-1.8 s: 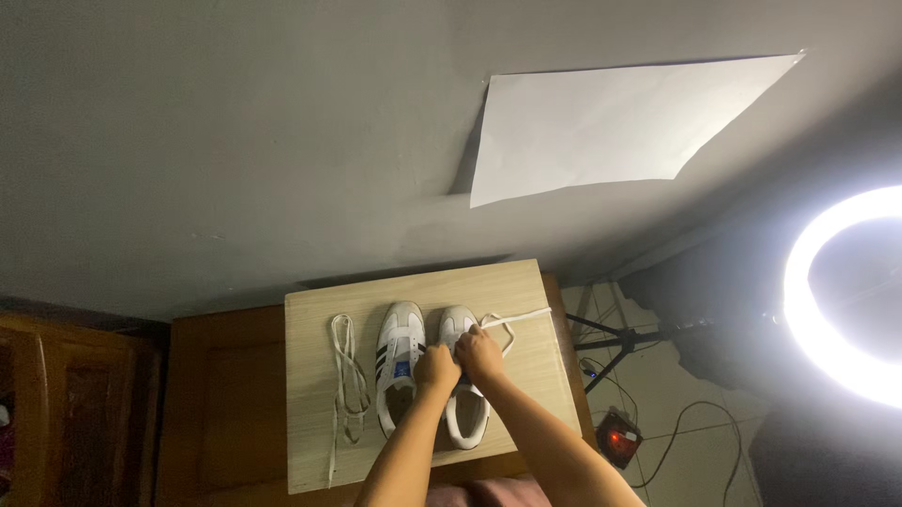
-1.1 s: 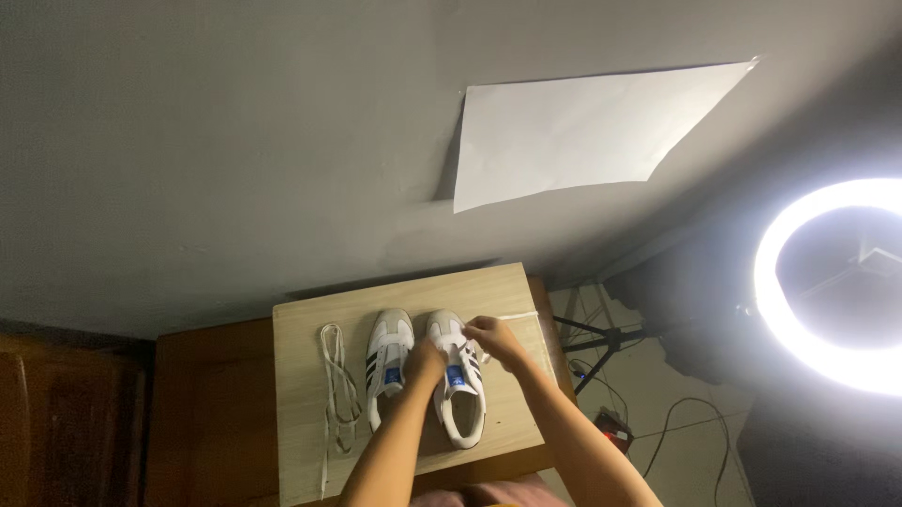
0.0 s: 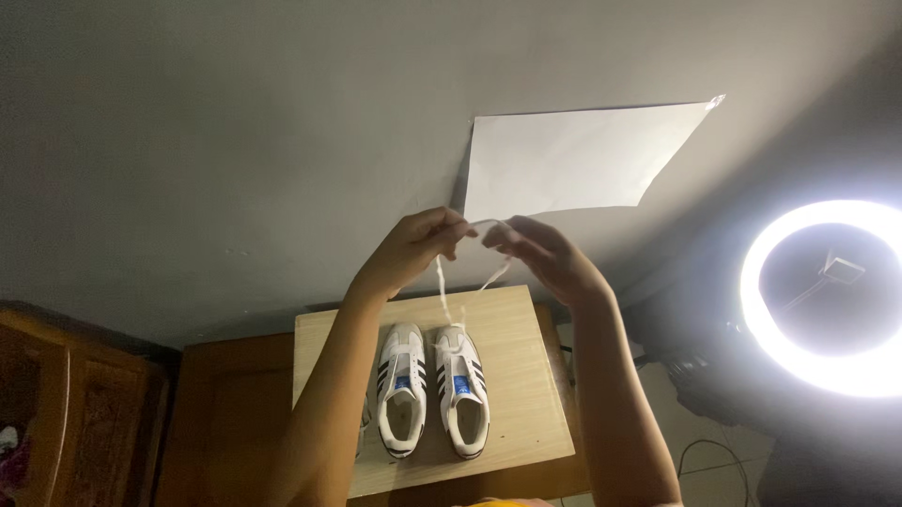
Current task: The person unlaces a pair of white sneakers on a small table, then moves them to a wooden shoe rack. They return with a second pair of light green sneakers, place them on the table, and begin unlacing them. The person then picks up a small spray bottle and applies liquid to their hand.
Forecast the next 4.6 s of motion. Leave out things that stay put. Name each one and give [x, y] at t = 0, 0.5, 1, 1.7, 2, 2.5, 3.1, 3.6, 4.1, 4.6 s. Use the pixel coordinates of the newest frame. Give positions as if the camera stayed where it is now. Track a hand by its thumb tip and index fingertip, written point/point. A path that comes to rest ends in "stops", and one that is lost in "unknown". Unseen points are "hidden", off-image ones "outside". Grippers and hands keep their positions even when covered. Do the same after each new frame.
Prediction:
white sneaker with black stripes: [461, 389] [461, 389] [461, 389] [461, 389] [461, 389] [461, 389] [461, 389] [461, 389] [488, 334] [511, 355]
white shoelace: [472, 246] [461, 230] [450, 230] [463, 247] [461, 258] [434, 296] [402, 358] [412, 373] [407, 367] [413, 366]
white shoelace: [347, 375] [347, 375] [347, 375] [347, 375] [347, 375] [347, 375] [347, 375] [347, 375] [385, 314] [393, 328]
left hand: [465, 229]/[469, 239] [460, 173]/[467, 186] [449, 187]/[449, 202] [480, 266]/[483, 277] [437, 274]/[441, 300] [412, 256]/[421, 278] [388, 300]/[396, 306] [412, 372]/[374, 364] [413, 386]/[398, 374] [422, 351]/[427, 363]
right hand: [505, 238]/[489, 241] [454, 239]/[436, 245] [455, 221]/[448, 221] [474, 170]/[452, 180] [561, 147]/[546, 155] [499, 307]/[501, 317] [407, 385]/[405, 400] [451, 380]/[457, 379] [516, 372]/[517, 372] [456, 360]/[454, 324]

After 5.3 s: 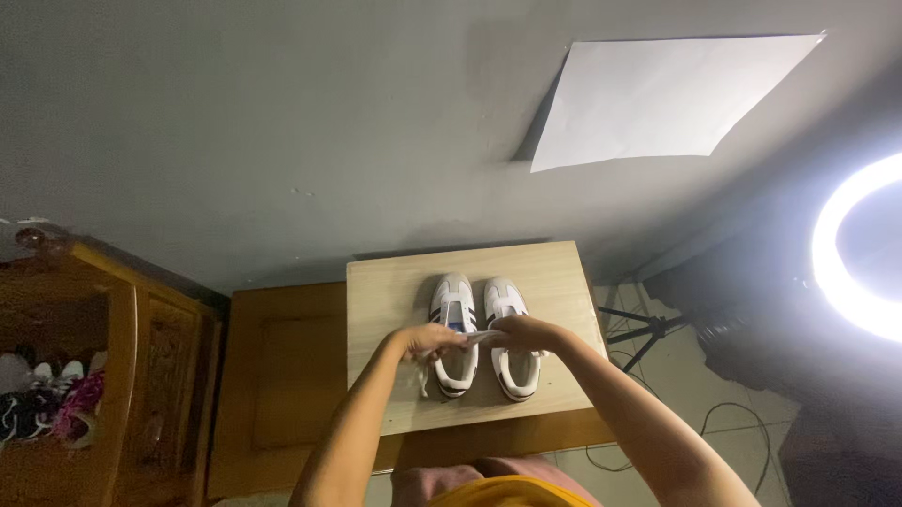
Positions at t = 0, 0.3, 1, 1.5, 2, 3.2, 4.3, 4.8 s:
white shoelace: [476, 338] [460, 362] [479, 361] [492, 357] stops
white shoelace: [472, 339] [467, 359] [480, 353] [488, 352] [499, 349] [492, 364] stops
left hand: [462, 340]/[461, 351] [448, 362]/[446, 374] [457, 366]/[441, 368] [465, 352]/[425, 325] [455, 359]/[435, 326] [449, 347]/[447, 323] stops
right hand: [489, 342]/[491, 340] [495, 364]/[500, 364] [517, 365]/[524, 363] [538, 354]/[553, 327] [529, 359]/[530, 336] [502, 369]/[528, 317] [524, 345]/[534, 313] [522, 350]/[536, 307]

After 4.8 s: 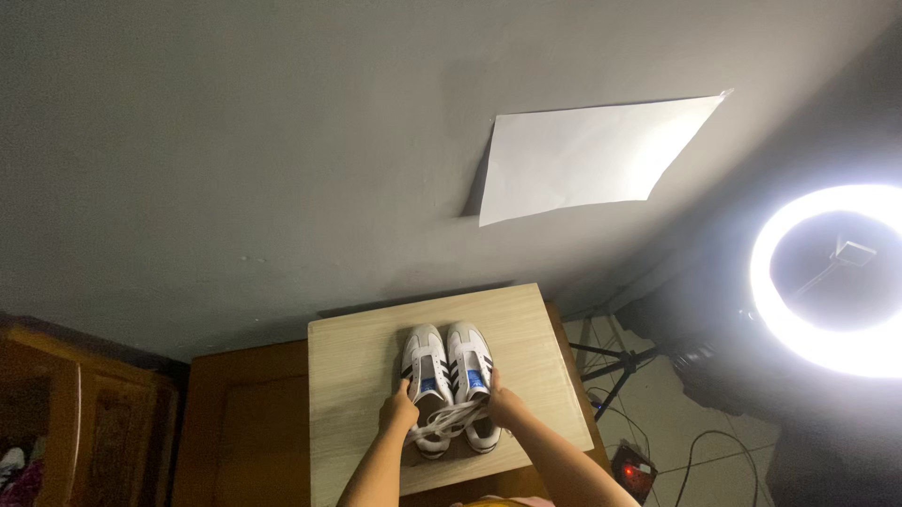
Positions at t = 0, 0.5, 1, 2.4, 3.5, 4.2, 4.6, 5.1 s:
left hand: [408, 407]/[407, 378] [417, 406]/[406, 374] [416, 406]/[408, 374] [431, 398]/[409, 364] [443, 400]/[443, 392] [382, 333]/[393, 323] [406, 336]/[402, 333] [444, 418]/[435, 415]
right hand: [484, 402]/[496, 356] [480, 403]/[498, 357] [483, 401]/[498, 358] [483, 390]/[490, 354] [503, 391]/[500, 387] [508, 337]/[494, 337] [509, 341]/[497, 349] [500, 392]/[504, 393]

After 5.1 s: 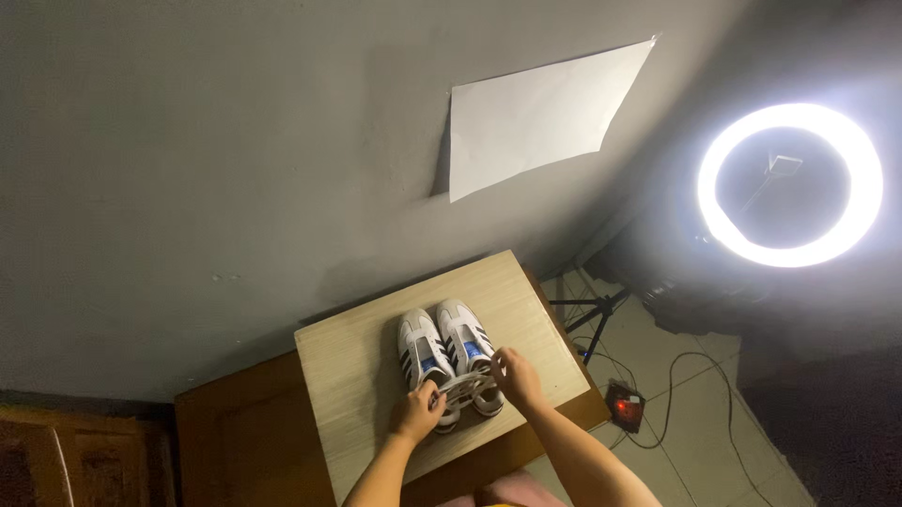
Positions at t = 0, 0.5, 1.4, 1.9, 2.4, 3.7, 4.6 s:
white sneaker with black stripes: [426, 363] [435, 366] [438, 374] [436, 373] [431, 371] [367, 413] outside
white sneaker with black stripes: [469, 352] [477, 353] [481, 359] [478, 360] [473, 358] [425, 384] [327, 447]
white shoelace: [465, 386] [467, 388] [471, 397] [471, 400] [467, 396] [415, 418] [337, 489]
white shoelace: [462, 389] [464, 391] [469, 401] [469, 403] [465, 400] [412, 421] [334, 492]
left hand: [443, 395]/[433, 395] [436, 403]/[414, 395] [432, 402]/[413, 394] [433, 400]/[409, 392] [429, 398]/[415, 394] [366, 425]/[351, 419] outside
right hand: [491, 359]/[495, 359] [489, 371]/[498, 347] [492, 379]/[498, 365] [491, 379]/[495, 368] [486, 374]/[490, 366] [442, 394]/[448, 382] [364, 443]/[359, 429]

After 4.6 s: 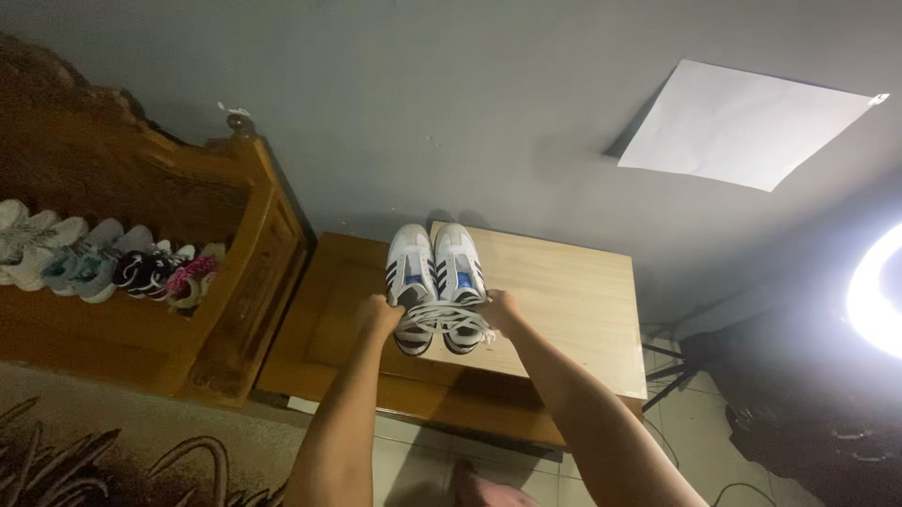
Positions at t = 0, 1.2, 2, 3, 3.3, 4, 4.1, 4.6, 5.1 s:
white sneaker with black stripes: [410, 284] [338, 315] [143, 359] [14, 342] outside outside [3, 283] [49, 274] [82, 287]
white sneaker with black stripes: [458, 283] [390, 305] [205, 327] [82, 321] [54, 305] [35, 279] [32, 278] [57, 269] [77, 276]
white shoelace: [444, 318] [373, 342] [193, 368] [46, 358] [6, 339] outside outside [18, 290] [44, 303]
white shoelace: [441, 320] [371, 344] [191, 371] [42, 360] [2, 341] outside outside [14, 291] [40, 303]
left hand: [403, 309]/[389, 306] [331, 341]/[316, 341] [136, 389]/[132, 389] outside outside outside outside/[1, 284] [30, 281]/[39, 278] [62, 291]/[66, 288]
right hand: [475, 307]/[475, 299] [406, 327]/[412, 322] [225, 341]/[239, 334] [78, 338]/[98, 331] [42, 341]/[66, 335] [7, 305]/[34, 302] [5, 298]/[33, 295] [30, 278]/[47, 284] [51, 287]/[78, 288]

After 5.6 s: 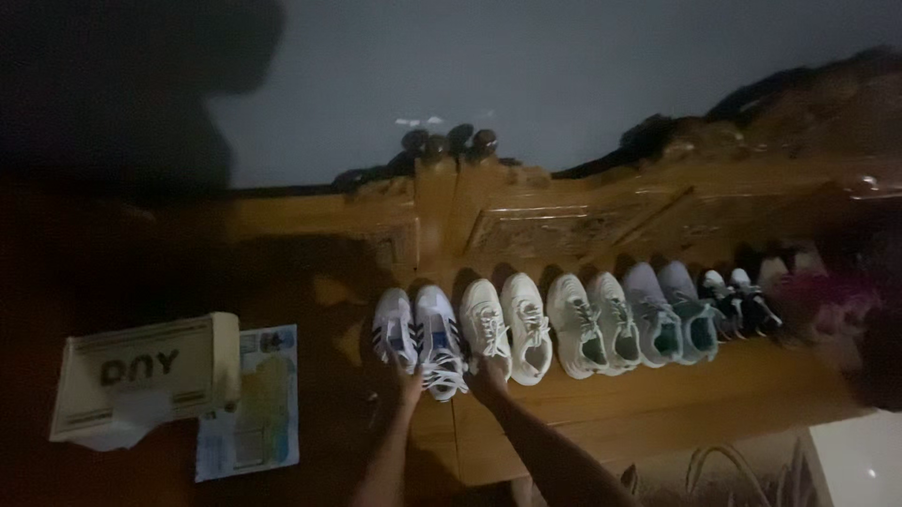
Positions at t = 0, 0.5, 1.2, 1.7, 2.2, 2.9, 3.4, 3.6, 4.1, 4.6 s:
white sneaker with black stripes: [395, 332] [413, 346] stops
light green sneaker: [575, 325] [575, 325] [575, 325] [575, 325] [575, 325] [575, 325] [575, 325] [575, 325] [638, 307] [651, 305]
light green sneaker: [616, 323] [616, 323] [616, 323] [616, 323] [616, 323] [616, 323] [616, 323] [616, 323] [663, 307] [698, 307]
left hand: [425, 358]/[384, 334] [391, 295]/[390, 274] [498, 255]/[508, 219] [558, 276]/[558, 253] [574, 323]/[560, 324] [658, 332]/[645, 324] [589, 343]/[562, 333] [571, 343]/[549, 334] [575, 330]/[560, 320] [587, 334]/[578, 327]
right hand: [459, 366]/[472, 345] [522, 286]/[508, 281] [757, 302]/[706, 280] [760, 312]/[705, 305] [694, 321]/[681, 323] [733, 356]/[727, 353] [673, 342]/[670, 344] [647, 337]/[645, 339] [623, 334]/[624, 335] [646, 339]/[648, 339]

